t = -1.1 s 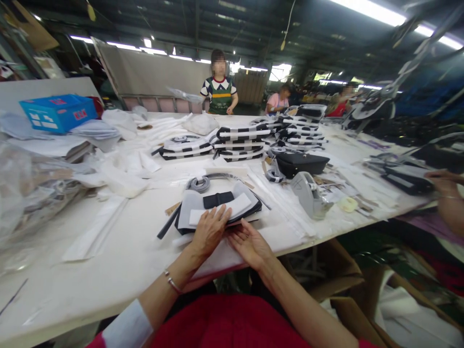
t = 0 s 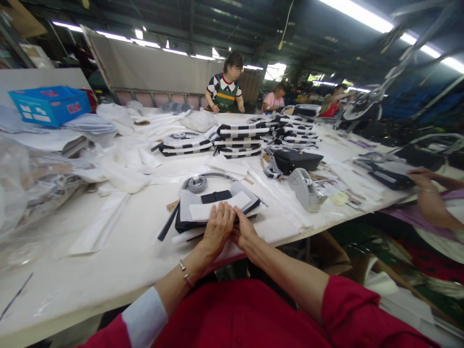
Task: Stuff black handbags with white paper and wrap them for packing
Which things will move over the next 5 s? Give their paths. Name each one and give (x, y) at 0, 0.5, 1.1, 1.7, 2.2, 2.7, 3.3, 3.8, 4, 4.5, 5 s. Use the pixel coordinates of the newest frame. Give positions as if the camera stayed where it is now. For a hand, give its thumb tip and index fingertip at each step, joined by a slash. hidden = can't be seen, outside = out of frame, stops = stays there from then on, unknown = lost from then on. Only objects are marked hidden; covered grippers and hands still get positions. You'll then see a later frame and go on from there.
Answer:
black handbag with white wrapping: (216, 208) (208, 205) (205, 191) (197, 187) (199, 187) (201, 187) (219, 203) (231, 205) (231, 204) (230, 204) (227, 204)
translucent paper wrapping strip: hidden hidden (273, 187) (278, 188) (261, 226) (240, 206) (249, 228) (249, 228) (249, 228) (237, 181) (232, 192)
left hand: (227, 220)/(232, 208) (211, 219)/(221, 206) (192, 206)/(193, 190) (192, 201)/(182, 193) (191, 203)/(183, 191) (192, 203)/(186, 189) (224, 216)/(232, 205) (235, 217)/(242, 209) stops
right hand: (235, 208)/(231, 214) (226, 213)/(222, 221) (287, 203)/(289, 201) (291, 193)/(290, 195) (256, 229)/(257, 229) (227, 209)/(231, 196) (263, 230)/(253, 224) (245, 180)/(243, 183) (249, 188)/(240, 185) (243, 186)/(240, 186) (241, 194)/(234, 193)

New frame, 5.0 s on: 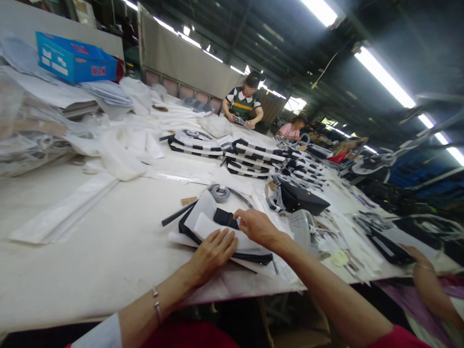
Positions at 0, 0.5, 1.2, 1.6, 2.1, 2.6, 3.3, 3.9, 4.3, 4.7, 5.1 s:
translucent paper wrapping strip: (238, 222) (241, 238) (245, 266) (246, 267) (247, 273) (245, 251) (240, 256) (238, 261) (237, 263) (239, 261) (240, 248)
left hand: (230, 248)/(237, 241) (227, 246)/(236, 238) (224, 241)/(238, 234) (222, 241)/(238, 235) (225, 243)/(238, 237) (227, 249)/(237, 242) (237, 258)/(240, 247) (237, 254)/(237, 249) stops
right hand: (243, 223)/(234, 218) (237, 248)/(232, 234) (250, 275)/(257, 268) (250, 268)/(251, 274) (248, 295)/(246, 308) (248, 234)/(240, 224) (243, 247)/(237, 233) (244, 297)/(239, 254) (240, 309)/(230, 292) (239, 290)/(230, 295) (245, 256)/(238, 257)

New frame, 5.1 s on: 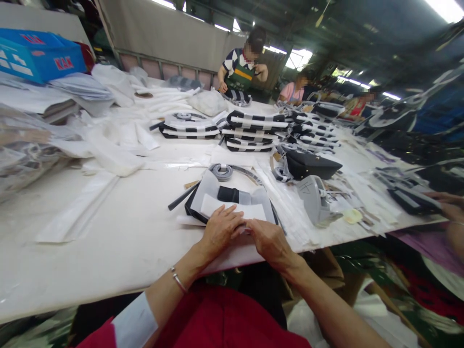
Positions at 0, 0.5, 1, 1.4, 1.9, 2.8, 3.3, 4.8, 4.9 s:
translucent paper wrapping strip: (245, 220) (246, 214) (245, 210) (246, 209) (246, 206) (246, 206) (246, 202) (250, 200) (246, 204)
left hand: (242, 228)/(245, 222) (246, 232)/(245, 221) (242, 221)/(241, 223) (240, 217)/(241, 221) (240, 216)/(244, 215) (244, 232)/(249, 221) (245, 228)/(249, 219) stops
right hand: (252, 227)/(245, 228) (250, 217)/(250, 221) (248, 211)/(251, 215) (246, 211)/(249, 215) (244, 212)/(247, 216) (245, 212)/(249, 215) (254, 201)/(256, 204) unknown

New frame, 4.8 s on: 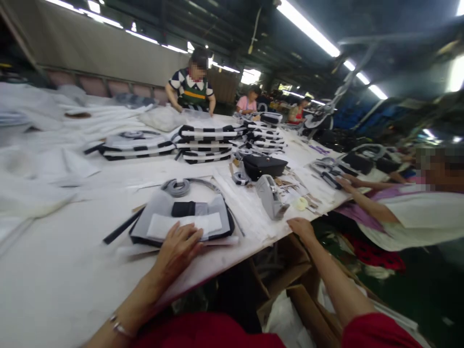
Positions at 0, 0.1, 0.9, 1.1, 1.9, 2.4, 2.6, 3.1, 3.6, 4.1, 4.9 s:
translucent paper wrapping strip: (202, 215) (199, 220) (196, 224) (197, 224) (198, 221) (196, 218) (195, 217) (194, 213) (196, 215) (197, 216) (199, 218)
left hand: (198, 245)/(201, 235) (197, 245)/(201, 236) (199, 246)/(199, 239) (199, 245)/(199, 240) (200, 247)/(198, 241) (181, 236)/(183, 230) (162, 234)/(163, 229) (157, 248)/(160, 237) (153, 258)/(155, 256) (154, 267)/(152, 267) (156, 271)/(167, 255)

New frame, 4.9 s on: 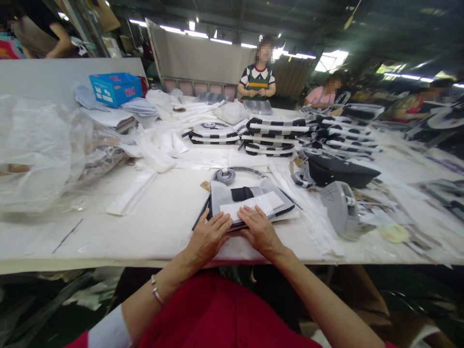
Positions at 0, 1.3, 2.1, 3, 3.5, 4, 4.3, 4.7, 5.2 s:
black handbag with white wrapping: (248, 204) (248, 199) (247, 196) (244, 193) (243, 195) (243, 194) (243, 193) (236, 193) (227, 181)
translucent paper wrapping strip: (262, 200) (264, 198) (265, 196) (260, 193) (259, 193) (259, 194) (260, 190) (250, 200) (230, 181)
left hand: (225, 228)/(233, 220) (224, 217)/(236, 209) (218, 211)/(238, 207) (220, 207)/(230, 198) (220, 208)/(231, 200) (217, 206)/(234, 199) (215, 205)/(231, 199) (209, 205)/(219, 193) (202, 197)/(204, 182)
right hand: (245, 228)/(236, 213) (234, 220)/(236, 207) (234, 213)/(239, 198) (233, 205)/(232, 202) (230, 213)/(232, 202) (229, 208)/(229, 199) (248, 202)/(245, 192) (319, 209)/(315, 210) (315, 214)/(312, 216)

